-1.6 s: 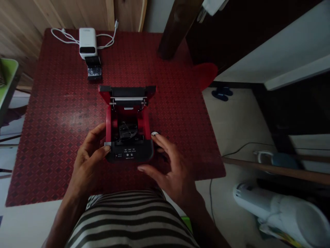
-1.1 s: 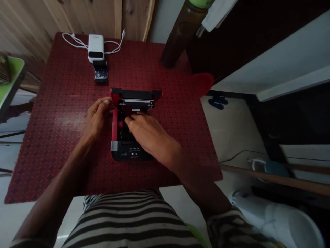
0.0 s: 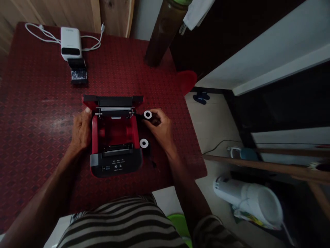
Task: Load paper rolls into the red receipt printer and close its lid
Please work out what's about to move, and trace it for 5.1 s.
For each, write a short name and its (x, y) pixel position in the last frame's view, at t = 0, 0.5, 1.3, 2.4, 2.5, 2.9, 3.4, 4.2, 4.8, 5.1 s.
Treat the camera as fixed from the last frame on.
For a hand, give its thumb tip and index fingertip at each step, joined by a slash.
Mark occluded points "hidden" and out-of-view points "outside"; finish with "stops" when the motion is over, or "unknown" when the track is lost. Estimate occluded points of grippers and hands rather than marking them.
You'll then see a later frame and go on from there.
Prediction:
black paper roll with white ends: (144, 145) (144, 145) (115, 137) (112, 138) (111, 138) (112, 147) hidden hidden hidden (116, 138)
left hand: (95, 105)/(91, 125) (93, 105)/(91, 125) (92, 106)/(93, 125) (78, 99)/(99, 115) (67, 92)/(99, 103) (97, 116)/(95, 105) (103, 144)/(96, 124) (98, 155)/(93, 132) (99, 152)/(95, 132) (100, 153)/(95, 132)
right hand: (142, 118)/(146, 113) (152, 143)/(149, 134) (120, 139)/(112, 139) (113, 146)/(112, 154) (113, 145)/(113, 153) (125, 152)/(117, 157) (119, 160)/(116, 160) (131, 173)/(142, 144) (125, 170)/(137, 144) (124, 170)/(136, 146)

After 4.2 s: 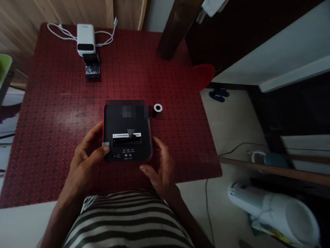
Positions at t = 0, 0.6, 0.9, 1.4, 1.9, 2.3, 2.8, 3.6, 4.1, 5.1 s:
black paper roll with white ends: (157, 110) (157, 110) (157, 110) (157, 110) (157, 110) (157, 110) (157, 110) (157, 110) (207, 124) (125, 128)
black paper roll with white ends: hidden hidden (127, 127) (127, 127) (124, 126) (124, 125) (165, 137) (157, 138) stops
left hand: (110, 144)/(105, 123) (110, 141)/(107, 122) (112, 142)/(107, 122) (105, 146)/(106, 124) (105, 149)/(107, 127) (96, 145)/(106, 127) (102, 99)/(112, 95) (105, 102)/(119, 100) (102, 104)/(117, 103) (100, 104)/(116, 101)
right hand: (140, 163)/(153, 137) (134, 160)/(147, 136) (134, 160)/(146, 138) (148, 129)/(142, 115) (124, 124)/(119, 126) (125, 125)/(120, 127) (165, 141)/(163, 131) (156, 117)/(158, 105) (190, 130)/(188, 116) (131, 127)/(124, 131)

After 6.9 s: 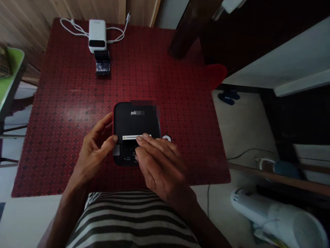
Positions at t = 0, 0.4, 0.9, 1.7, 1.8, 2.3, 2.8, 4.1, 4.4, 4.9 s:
black paper roll with white ends: hidden hidden hidden (135, 131) (135, 131) (132, 128) (130, 128) (170, 115) stops
black paper roll with white ends: (166, 139) (166, 139) (166, 139) (166, 139) (166, 139) hidden hidden (165, 141) (171, 140) (139, 136)
left hand: (120, 134)/(116, 113) (119, 135)/(114, 115) (120, 146)/(114, 120) (119, 143)/(116, 120) (118, 143)/(114, 119) (106, 116)/(109, 106) (113, 108)/(122, 107) (116, 109)/(125, 112) stops
right hand: (140, 153)/(132, 151) (140, 155)/(132, 149) (147, 162)/(161, 143) (145, 160)/(157, 143) (145, 160)/(158, 144) (135, 123)/(126, 122) (133, 123)/(127, 127) (165, 149)/(169, 135) (166, 141)/(168, 134) (138, 139)/(134, 135)

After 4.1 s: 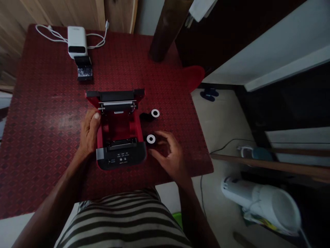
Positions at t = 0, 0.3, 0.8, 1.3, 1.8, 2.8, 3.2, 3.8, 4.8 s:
black paper roll with white ends: (151, 140) (156, 138) (125, 136) (120, 131) (117, 130) (117, 134) stops
left hand: (98, 113)/(110, 116) (98, 114)/(109, 117) (98, 115)/(109, 118) (100, 114)/(106, 123) (100, 114)/(109, 121) (63, 84)/(103, 92) (108, 137)/(97, 112) (109, 137)/(104, 117) (103, 148)/(99, 128)
right hand: (151, 148)/(154, 135) (152, 140)/(152, 133) (123, 141)/(118, 137) (120, 130)/(114, 132) (121, 127)/(112, 130) (129, 154)/(117, 157) (132, 153)/(125, 156) (126, 156)/(123, 155) (132, 159)/(139, 142)

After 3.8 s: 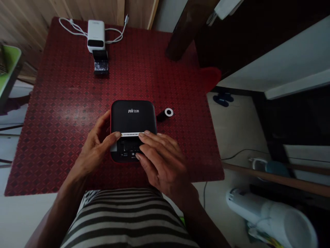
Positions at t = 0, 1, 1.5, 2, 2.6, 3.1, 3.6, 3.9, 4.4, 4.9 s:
black paper roll with white ends: (167, 114) (167, 114) (167, 114) (167, 114) (167, 114) (167, 114) (167, 114) (167, 114) (201, 117) (131, 124)
black paper roll with white ends: (132, 128) (132, 128) (132, 128) (129, 126) (153, 128) (182, 130) (163, 136) stops
left hand: (123, 130)/(118, 111) (116, 141)/(113, 121) (109, 140)/(109, 122) (109, 93)/(112, 112) (108, 95)/(113, 112) (111, 94)/(114, 112) (108, 95)/(108, 115) (108, 94)/(109, 116) (113, 96)/(113, 113) (111, 95)/(112, 114)
right hand: (139, 151)/(136, 149) (142, 156)/(150, 139) (152, 155)/(155, 135) (129, 122)/(124, 125) unknown

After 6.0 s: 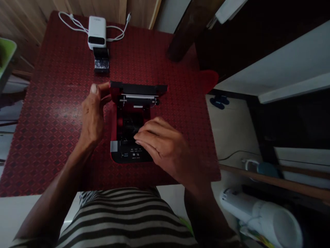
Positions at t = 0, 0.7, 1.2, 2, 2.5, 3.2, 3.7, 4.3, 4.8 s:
black paper roll with white ends: (132, 127) hidden hidden hidden (134, 127) (129, 125) (129, 126) (162, 110) (198, 93)
left hand: (97, 78)/(119, 89) (119, 131)/(115, 112) (115, 132)/(113, 115) (116, 142)/(113, 119) (115, 142)/(113, 121) (106, 112)/(117, 111) (107, 111)/(117, 112) (107, 111)/(118, 113) (109, 112)/(118, 115)
right hand: (136, 137)/(132, 146) (138, 150)/(129, 145) (143, 156)/(141, 140) (144, 156)/(156, 138) (152, 155)/(159, 135) (130, 115)/(121, 114) (130, 117)/(124, 121) (126, 118)/(121, 121) (189, 98)/(193, 90)

